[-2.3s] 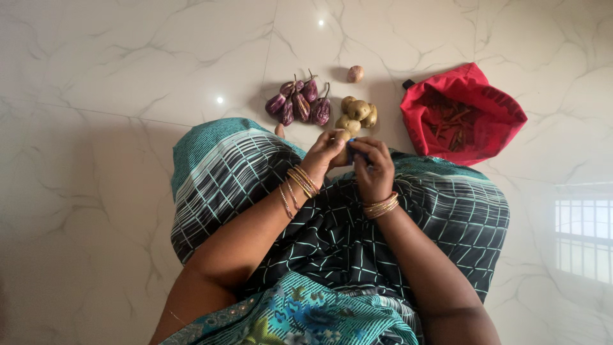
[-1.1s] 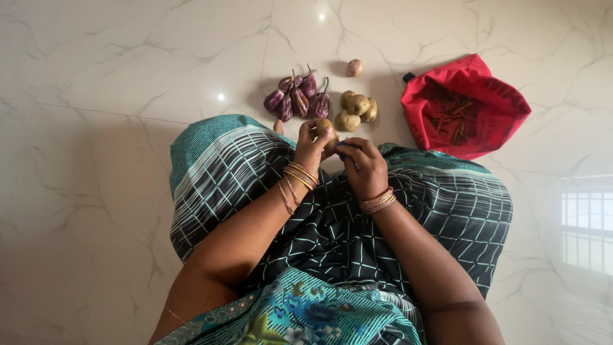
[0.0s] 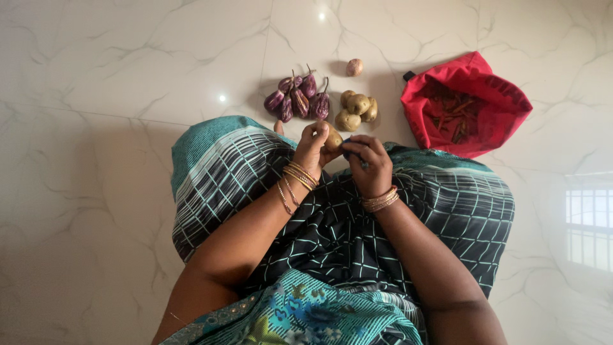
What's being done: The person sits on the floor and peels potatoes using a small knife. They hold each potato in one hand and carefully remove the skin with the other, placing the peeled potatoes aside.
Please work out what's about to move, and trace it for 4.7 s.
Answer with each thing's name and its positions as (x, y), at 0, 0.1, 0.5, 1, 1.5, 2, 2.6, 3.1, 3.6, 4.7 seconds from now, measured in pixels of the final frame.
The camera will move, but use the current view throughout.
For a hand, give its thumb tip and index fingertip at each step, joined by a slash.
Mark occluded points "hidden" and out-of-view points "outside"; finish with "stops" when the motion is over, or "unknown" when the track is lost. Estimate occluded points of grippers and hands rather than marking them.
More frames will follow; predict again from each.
light brown potato: (331, 138) (331, 137) (334, 136) (334, 134) (342, 144) (342, 149) (337, 138) (333, 138) (344, 146) (343, 146)
small blue peeler: (348, 147) (345, 147) (352, 147) (350, 144) (355, 144) (352, 148) (349, 149) (348, 149) (360, 146) (359, 146)
left hand: (323, 127)/(323, 124) (321, 126)/(323, 125) (323, 125)/(329, 123) (325, 125)/(329, 122) (338, 135)/(339, 129) (340, 140)/(342, 132) (335, 136)/(337, 127) (330, 132)/(330, 126) (340, 140)/(344, 132) (339, 140)/(340, 133)
right hand: (351, 154)/(345, 144) (348, 157)/(343, 148) (357, 153)/(352, 143) (354, 151)/(349, 144) (362, 149)/(355, 139) (357, 151)/(351, 141) (351, 154)/(345, 144) (352, 152)/(347, 143) (359, 145)/(358, 136) (361, 146)/(359, 137)

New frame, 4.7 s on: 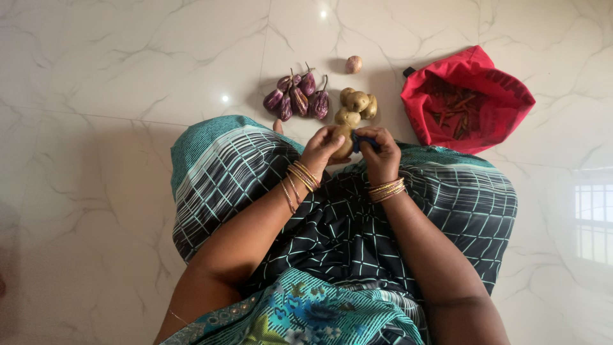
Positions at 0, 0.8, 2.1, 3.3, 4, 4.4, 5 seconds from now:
light brown potato: (343, 143) (331, 135) (335, 137) (338, 148) (334, 139) (341, 145) (343, 144)
small blue peeler: (359, 143) (347, 148) (344, 149) (352, 145) (345, 147) (354, 146) (357, 146)
left hand: (339, 137)/(341, 130) (326, 126)/(328, 126) (334, 128)/(338, 132) (339, 131)/(345, 137) (330, 127)/(335, 129) (336, 132)/(344, 135) (337, 132)/(345, 133)
right hand: (361, 142)/(359, 133) (351, 151)/(348, 142) (349, 151)/(344, 142) (355, 145)/(352, 136) (350, 147)/(347, 137) (357, 144)/(356, 134) (358, 142)/(355, 132)

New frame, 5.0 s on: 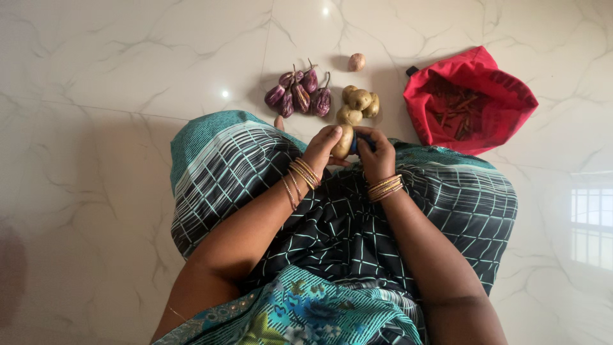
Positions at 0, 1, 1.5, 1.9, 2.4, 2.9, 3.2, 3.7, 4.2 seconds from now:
left hand: (337, 128)/(346, 130) (339, 135)/(343, 134) (335, 128)/(336, 127) (329, 124)/(333, 121) (332, 126)/(333, 125) (341, 131)/(341, 129) (331, 124)/(334, 123) (336, 129)/(335, 125) (337, 132)/(336, 132)

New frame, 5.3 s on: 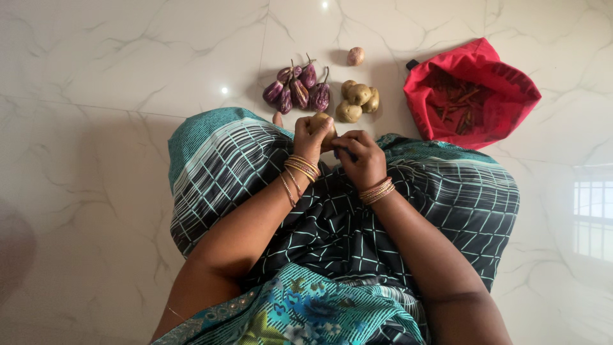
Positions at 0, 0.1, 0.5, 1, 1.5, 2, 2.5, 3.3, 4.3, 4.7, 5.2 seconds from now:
light brown potato: (324, 128) (324, 128) (326, 127) (325, 127) (338, 139) (339, 139) (334, 137) (333, 139) (329, 134) (331, 137) (331, 139)
small blue peeler: (342, 151) (344, 151) (346, 148) (344, 148) (355, 139) (355, 140) (346, 145) stops
left hand: (330, 119)/(318, 118) (329, 120)/(318, 119) (332, 120)/(324, 115) (324, 118)/(322, 115) (337, 126)/(343, 127) (340, 128)/(344, 128) (331, 123)/(339, 129) (327, 121)/(335, 122) (319, 119)/(321, 120) (322, 120)/(325, 121) (327, 125)/(327, 126)
right hand: (339, 151)/(337, 140) (341, 149)/(339, 139) (347, 146)/(344, 137) (344, 146)/(343, 138) (354, 140)/(355, 131) (352, 139)/(354, 131) (344, 146)/(344, 137) (346, 145)/(345, 136) (349, 144)/(348, 135) (349, 144)/(348, 135) (344, 147)/(343, 139)

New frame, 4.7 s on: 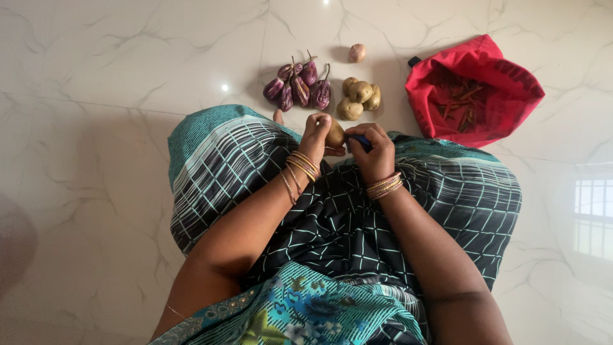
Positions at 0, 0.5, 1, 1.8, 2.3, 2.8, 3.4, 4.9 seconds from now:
left hand: (325, 116)/(328, 117) (329, 121)/(329, 122) (328, 117)/(329, 116) (338, 122)/(341, 123) (327, 113)/(330, 115) (323, 114)/(326, 114) (325, 115)/(328, 114) (331, 118)/(335, 132)

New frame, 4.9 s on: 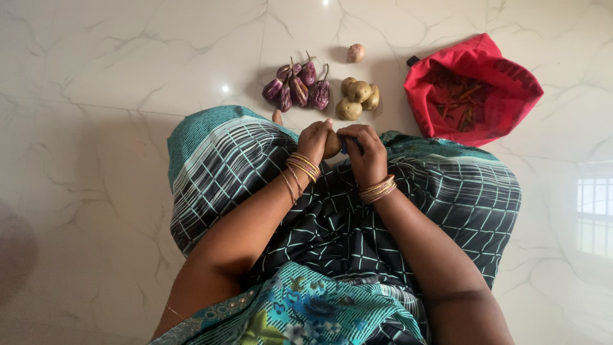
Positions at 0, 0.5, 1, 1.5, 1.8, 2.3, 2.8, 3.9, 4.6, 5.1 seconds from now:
left hand: (329, 120)/(332, 133) (321, 116)/(326, 130) (331, 118)/(339, 135) (324, 110)/(329, 126) (334, 118)/(342, 134) (325, 114)/(332, 128) (339, 121)/(346, 137) (322, 117)/(330, 129) (327, 121)/(334, 127) (320, 115)/(325, 124)
right hand: (349, 142)/(343, 133) (344, 144)/(339, 136) (352, 139)/(347, 131) (340, 148)/(336, 138) (350, 141)/(347, 132) (339, 148)/(337, 138) (355, 135)/(355, 126) (337, 149)/(335, 139) (341, 145)/(339, 135) (341, 144)/(340, 134)

